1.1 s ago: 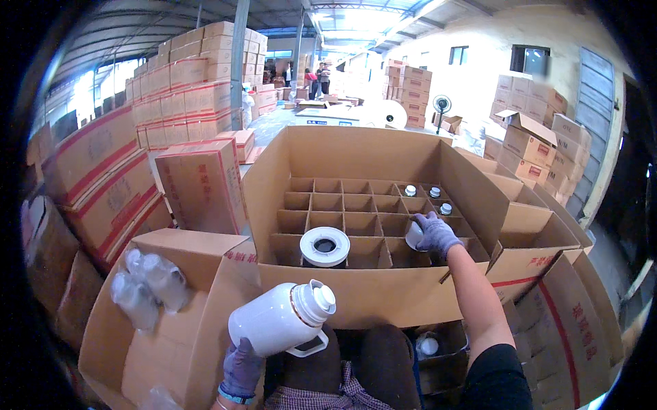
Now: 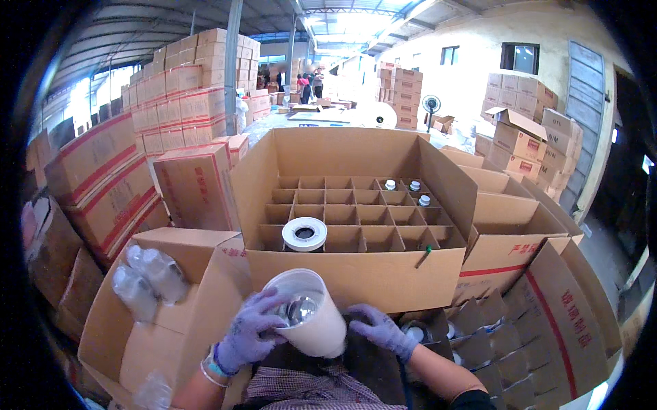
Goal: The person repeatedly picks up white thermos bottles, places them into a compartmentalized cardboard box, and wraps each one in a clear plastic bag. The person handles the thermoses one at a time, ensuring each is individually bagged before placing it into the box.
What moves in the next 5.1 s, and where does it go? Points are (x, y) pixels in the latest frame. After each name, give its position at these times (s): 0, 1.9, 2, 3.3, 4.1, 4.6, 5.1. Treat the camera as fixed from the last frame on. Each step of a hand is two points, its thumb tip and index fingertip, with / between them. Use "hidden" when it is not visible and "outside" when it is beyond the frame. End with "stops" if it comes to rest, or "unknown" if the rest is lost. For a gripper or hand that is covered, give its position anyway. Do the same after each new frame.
white thermos with handle: (310, 316) (333, 334) (333, 334) (328, 341) (326, 333) (311, 383) (323, 381)
white thermos cup cap: (335, 350) (333, 372) (333, 372) (328, 382) hidden hidden hidden
round white thermos base with black center: (304, 234) (317, 266) (316, 266) (331, 305) (328, 309) (314, 352) (328, 363)
left hand: (290, 344)/(290, 327) (333, 304)/(314, 259) (334, 304)/(310, 258) (319, 309)/(328, 307) (293, 313)/(294, 309) (341, 350)/(349, 335) (314, 370)/(324, 347)
right hand: (352, 324)/(351, 312) (316, 277)/(316, 257) (316, 275)/(317, 256) (347, 308)/(334, 305) (344, 331)/(332, 323) (328, 406)/(291, 382) (337, 383)/(306, 356)

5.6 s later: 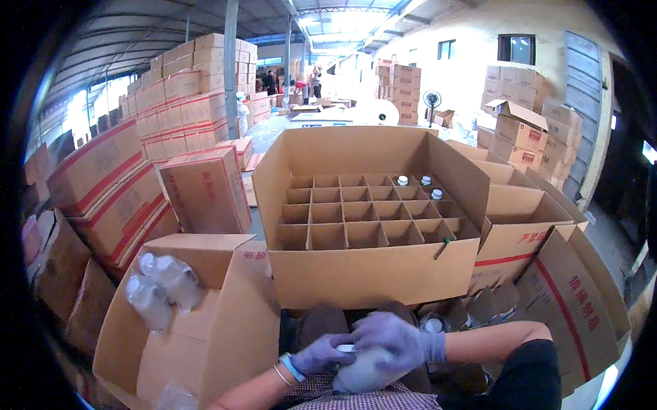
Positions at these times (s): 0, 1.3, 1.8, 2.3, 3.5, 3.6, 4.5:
white thermos with handle: (364, 371) (357, 341) (361, 323) (354, 323) (348, 313) stops
round white thermos base with black center: hidden (371, 330) (367, 305) (359, 307) (350, 286) (345, 283) (345, 283)
green-handled tool: (445, 245) (445, 245) (445, 245) (408, 204) (432, 198) (430, 228) (419, 225)
clear plastic bag: (178, 279) (178, 279) (178, 279) (178, 279) (178, 279) (178, 279) (249, 178)
left hand: (357, 358)/(362, 339) (348, 346)/(352, 322) (346, 337)/(339, 314) (333, 331)/(337, 314) (322, 338)/(324, 321) (250, 303)/(246, 293) (195, 127)/(249, 133)
right hand: (376, 358)/(357, 335) (383, 349)/(355, 317) (398, 221)/(403, 214) (402, 216)/(404, 216) (429, 208)/(433, 204) (426, 223)/(428, 218) (339, 255)/(345, 212)

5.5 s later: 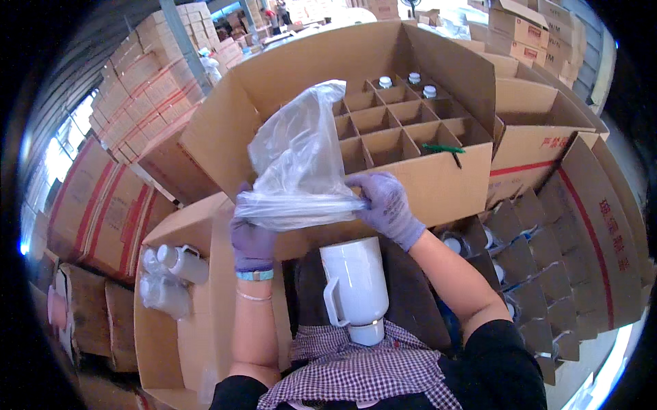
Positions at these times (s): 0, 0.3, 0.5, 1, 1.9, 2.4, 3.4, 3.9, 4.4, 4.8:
white thermos with handle: (354, 284) (354, 284) (358, 285) (437, 258) (441, 243) (442, 238) (457, 271) stops
white thermos with handle: (185, 264) (185, 264) (185, 264) (185, 264) (178, 262) (190, 269) (328, 292) (326, 267) (349, 286) (319, 258)
white thermos cup cap: (365, 332) (365, 332) (366, 335) (438, 314) (442, 254) (441, 234) (458, 270) stops
white thermos cup cap: (167, 255) (167, 255) (167, 255) (167, 255) (162, 255) (170, 261) (392, 293) (343, 139) (389, 110) (389, 110)
round white thermos base with black center: hidden hidden hidden hidden hidden hidden (283, 291) (274, 281) (263, 268) (254, 256)
clear plastic bag: (300, 169) (341, 214) (339, 259) (425, 250) (439, 239) (443, 236) (458, 269) stops
left hand: (251, 202)/(262, 188) (312, 244)/(311, 237) (337, 312)/(325, 298) (410, 288)/(410, 282) (185, 268)/(170, 262) (175, 260)/(158, 256) (288, 320)/(273, 305) (279, 274)/(290, 263) (298, 300)/(301, 285) (241, 279)/(282, 255)
right hand: (353, 204)/(349, 184) (383, 238)/(384, 231) (389, 303)/(387, 295) (419, 324)/(461, 294) (462, 264)/(468, 257) (436, 257)/(447, 240) (386, 292)/(396, 275) (338, 146)/(348, 109) (389, 248)/(384, 224) (387, 297)/(382, 243)

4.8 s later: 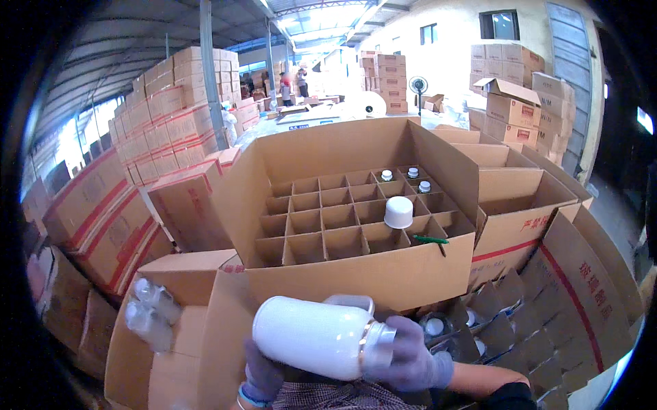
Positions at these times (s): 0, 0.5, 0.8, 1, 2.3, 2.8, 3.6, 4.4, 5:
white thermos with handle: (316, 337) (320, 355) (340, 319) (375, 292) (420, 321) (357, 350) (327, 345) (358, 369) (362, 375)
round white thermos base with black center: (258, 324) (256, 326) (272, 295) (277, 240) (307, 240) stops
silver glass thermos liner with white stopper: (424, 188) (424, 188) (424, 188) (424, 188) (407, 144) hidden hidden (337, 368) (342, 378)
left hand: (243, 341)/(283, 328) (241, 343)/(274, 329) (258, 319)/(276, 305) (246, 245)/(275, 237) (396, 138)/(389, 93) (333, 383)/(319, 332) (293, 335)/(305, 319) (340, 376)/(321, 338) (343, 392)/(330, 355)
right hand: (373, 379)/(376, 337) (364, 397)/(365, 347) (378, 351)/(387, 319) (388, 349)/(402, 330) (432, 328)/(427, 317) (418, 316)/(413, 302) (388, 336)/(393, 312) (341, 383)/(355, 339) (347, 400)/(355, 353)

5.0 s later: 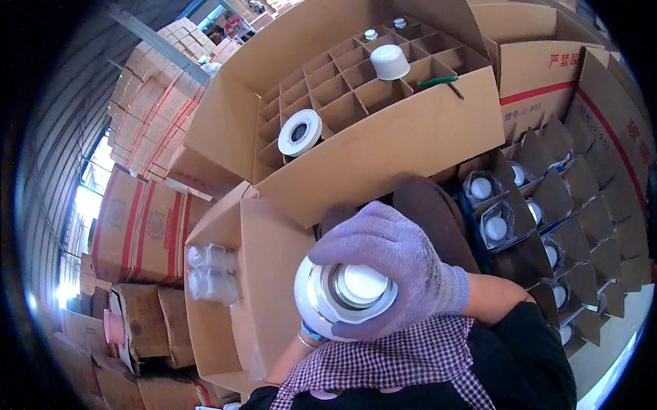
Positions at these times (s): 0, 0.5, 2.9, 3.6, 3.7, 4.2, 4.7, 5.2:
white thermos with handle: (337, 290) (331, 287) (307, 232) (287, 232) (291, 236) (365, 243) (359, 237) (359, 237)
white thermos cup cap: (389, 63) (389, 63) (384, 209) (362, 229) (358, 230) hidden hidden hidden
round white thermos base with black center: (299, 132) (299, 132) (299, 132) (299, 132) (299, 132) (299, 132) (281, 126) (297, 177)
left hand: (372, 297)/(346, 256) (375, 298)/(353, 259) (298, 280)/(289, 277) (252, 263)/(267, 255) (260, 257)/(277, 253) (383, 245)/(369, 237) (301, 195)/(278, 177) (318, 205)/(318, 183)
right hand: (341, 322)/(325, 257) (330, 324)/(316, 254) (378, 183)/(365, 195) (394, 264)/(388, 190) (392, 251)/(392, 199) (353, 140)/(335, 130) (308, 129)/(298, 118) (309, 184)/(298, 152)

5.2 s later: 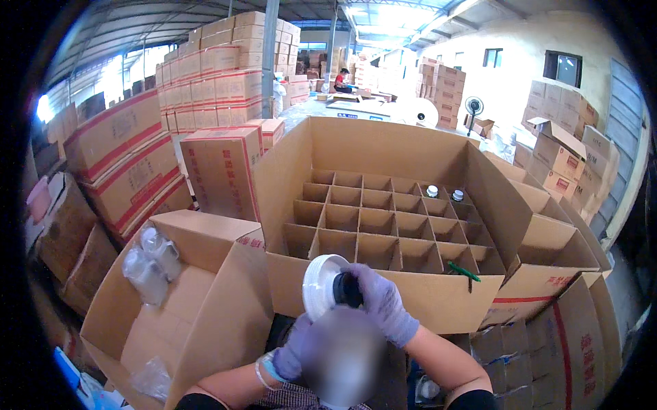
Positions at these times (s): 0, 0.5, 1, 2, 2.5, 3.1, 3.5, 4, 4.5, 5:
white thermos with handle: (344, 364) (344, 364) (344, 364) (348, 359) (345, 364) (343, 365) (352, 394) (358, 392) (337, 391) (350, 376)
white thermos cup cap: hidden (347, 402) (347, 402) hidden hidden (335, 408) hidden hidden hidden hidden
round white thermos base with black center: (331, 288) (337, 302) (363, 283) (354, 327) (349, 333) (340, 331) (357, 368) (373, 363) (355, 373) (363, 352)
left hand: (334, 323)/(338, 301) (347, 325)/(335, 277) (369, 331)/(344, 270) (342, 335)/(350, 325) (346, 353)/(350, 340) (331, 331)/(336, 317) (340, 379)/(342, 356) (336, 395)/(335, 364) (339, 399)/(334, 366) (326, 388)/(330, 357)
right hand: (338, 301)/(344, 269) (335, 314)/(347, 289) (355, 290)/(362, 265) (376, 325)/(364, 311) (363, 336)/(350, 334) (355, 351)/(347, 336) (339, 395)/(336, 365) (350, 382)/(347, 350) (351, 392)/(340, 352) (458, 267)/(465, 259)

